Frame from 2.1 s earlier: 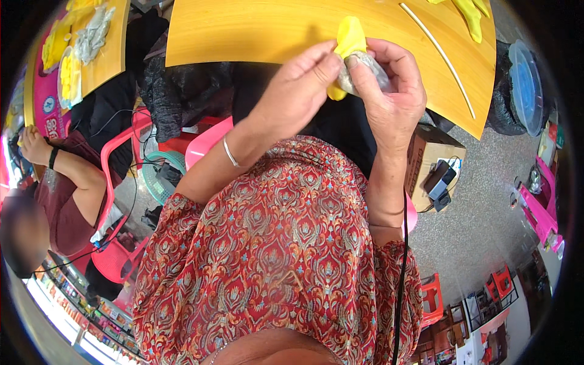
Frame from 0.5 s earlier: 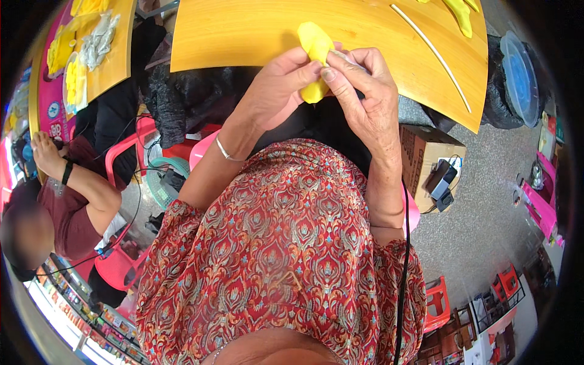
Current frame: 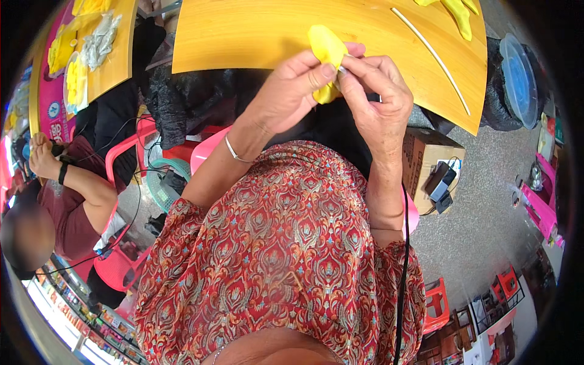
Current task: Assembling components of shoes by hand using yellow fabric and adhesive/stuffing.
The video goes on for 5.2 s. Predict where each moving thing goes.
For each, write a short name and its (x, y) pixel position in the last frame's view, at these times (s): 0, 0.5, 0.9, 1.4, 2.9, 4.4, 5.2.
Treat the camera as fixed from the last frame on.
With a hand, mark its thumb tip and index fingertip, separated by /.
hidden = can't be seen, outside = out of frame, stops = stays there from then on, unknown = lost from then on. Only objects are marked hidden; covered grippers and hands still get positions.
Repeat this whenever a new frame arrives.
yellow fabric shoe cover: (328, 57) (322, 62) (315, 57) (318, 51) (323, 55) (327, 84) (303, 73)
grey fabric shoe insert: (345, 69) (344, 73) (339, 69) (338, 67) (353, 74) (336, 105) (320, 87)
left hand: (331, 63)/(351, 47) (311, 54)/(345, 43) (320, 59)/(339, 35) (292, 43)/(325, 24) (322, 76)/(309, 66) (304, 78)/(318, 72) (308, 79)/(322, 70)
right hand: (343, 79)/(339, 62) (341, 79)/(349, 64) (323, 91)/(330, 58) (325, 86)/(328, 53) (337, 73)/(347, 62) (335, 90)/(339, 81) (333, 88)/(326, 78)

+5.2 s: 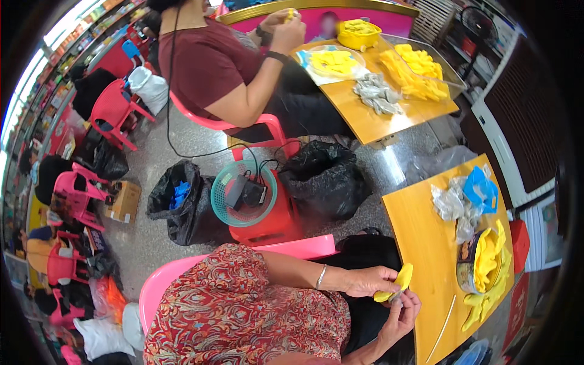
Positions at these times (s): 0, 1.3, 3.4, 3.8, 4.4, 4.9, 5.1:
yellow fabric shoe cover: (399, 281) (386, 300) (381, 296) (380, 293) (382, 283) stops
grey fabric shoe insert: (395, 295) hidden (384, 302) (383, 299) (381, 289) stops
left hand: (401, 288)/(405, 290) (385, 314)/(385, 313) (384, 299)/(387, 304) (380, 304)/(384, 301) (382, 285)/(386, 282) stops
right hand: (397, 301)/(401, 294) (388, 304)/(399, 297) (389, 308)/(398, 298) (384, 302)/(394, 294) (380, 297)/(388, 290) stops

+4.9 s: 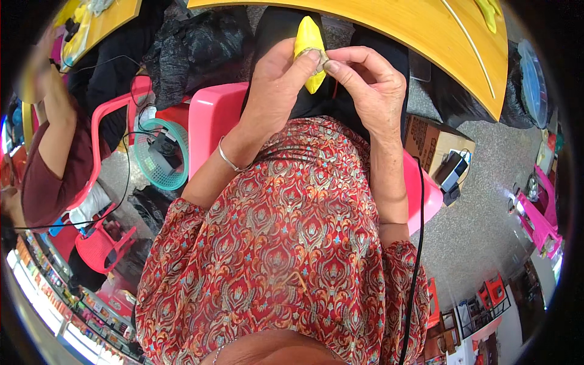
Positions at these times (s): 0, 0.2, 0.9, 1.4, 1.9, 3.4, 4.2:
yellow fabric shoe cover: (309, 52) (306, 51) (320, 47) (318, 47) (311, 44) (332, 36) (337, 36)
left hand: (312, 56)/(319, 44) (313, 52)/(315, 44) (324, 52)/(334, 45) (315, 48)/(320, 38) (311, 46)/(312, 38) (335, 44)/(335, 39) (331, 44)/(339, 39)
right hand: (330, 65)/(330, 54) (330, 64)/(327, 53) (342, 60)/(342, 51) (337, 60)/(340, 52) (326, 64)/(327, 57) (345, 54)/(345, 42) (349, 54)/(348, 45)

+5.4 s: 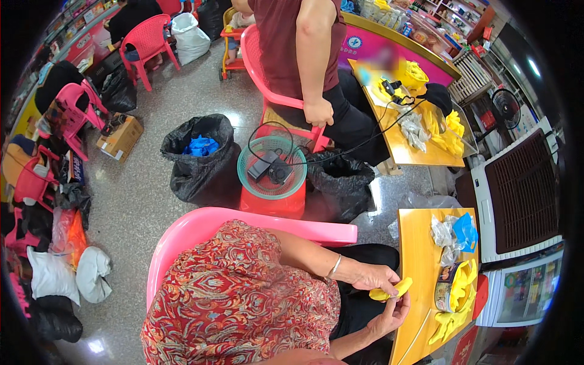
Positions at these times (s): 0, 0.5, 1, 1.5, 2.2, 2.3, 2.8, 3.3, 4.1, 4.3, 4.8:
yellow fabric shoe cover: (394, 290) (393, 297) (387, 294) (389, 303) (394, 290) (393, 288) (398, 287) (401, 290) (387, 281) (388, 279) (394, 286)
grey fabric shoe insert: hidden hidden hidden hidden hidden hidden hidden (393, 297) (386, 287) stops
left hand: (397, 296)/(402, 295) (395, 310)/(403, 308) (400, 297)/(398, 302) (396, 311)/(397, 313) (390, 300)/(398, 294) (389, 300)/(398, 294) (404, 280)/(406, 284) (402, 294)/(407, 293) (399, 273)/(395, 284) (400, 272)/(397, 286) (399, 291)/(400, 293)
right hand: (396, 296)/(407, 291) (397, 302)/(407, 294) (394, 296)/(401, 290) (390, 306)/(399, 301) (394, 299)/(399, 296) (389, 299)/(399, 291) (390, 300)/(400, 290) (381, 306)/(401, 293) (379, 293)/(392, 287) (376, 289)/(394, 283) (378, 293)/(396, 286)

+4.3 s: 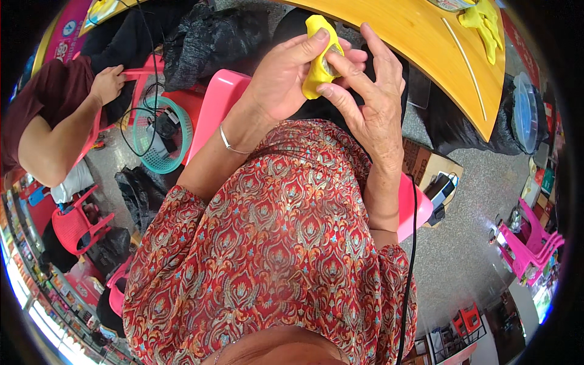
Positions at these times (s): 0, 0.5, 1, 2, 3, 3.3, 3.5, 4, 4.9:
yellow fabric shoe cover: (320, 57) (339, 56) (333, 61) (316, 69) (318, 33) (332, 40) (322, 37) (323, 39) (336, 40)
grey fabric shoe insert: (330, 63) (339, 67) (347, 72) (335, 70) (333, 61) (332, 59) (332, 57) (327, 66) (336, 68)
left hand: (318, 32)/(350, 44) (351, 57)/(364, 50) (339, 47)/(356, 47) (320, 39)/(341, 55) (318, 30)/(335, 21) (332, 40)/(347, 31) (308, 24)/(332, 17) (311, 20)/(346, 14) (322, 20)/(351, 17)
right hand: (324, 87)/(332, 53) (334, 89)/(344, 51) (329, 90)/(336, 51) (326, 82)/(331, 64) (322, 72)/(331, 44) (349, 63)/(347, 47) (345, 57)/(351, 37) (335, 64)/(344, 45) (333, 78)/(348, 35)

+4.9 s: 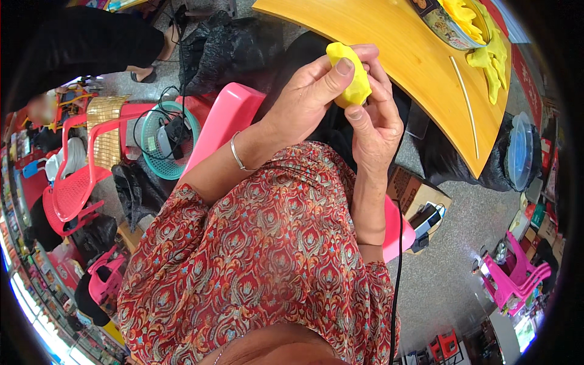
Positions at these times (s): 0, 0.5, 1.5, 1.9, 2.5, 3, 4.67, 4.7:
yellow fabric shoe cover: (350, 75) (343, 95) (335, 78) (328, 80) (324, 80) (328, 81) (321, 85) (321, 85)
grey fabric shoe insert: (345, 99) (349, 100) (348, 80) (340, 82) (334, 80) (336, 85) (330, 84) (330, 84)
left hand: (341, 57)/(367, 54) (351, 58)/(372, 91) (328, 81)/(337, 72) (318, 67)/(333, 66) (307, 55)/(336, 60) (327, 75)/(341, 71) (312, 66)/(323, 67) (312, 65)/(324, 66)
right hand: (341, 110)/(361, 72) (364, 98)/(377, 66) (362, 84)/(362, 82) (349, 87)/(356, 79) (347, 89)/(351, 84) (350, 90)/(353, 84) (339, 87)/(345, 80) (341, 87)/(346, 80)

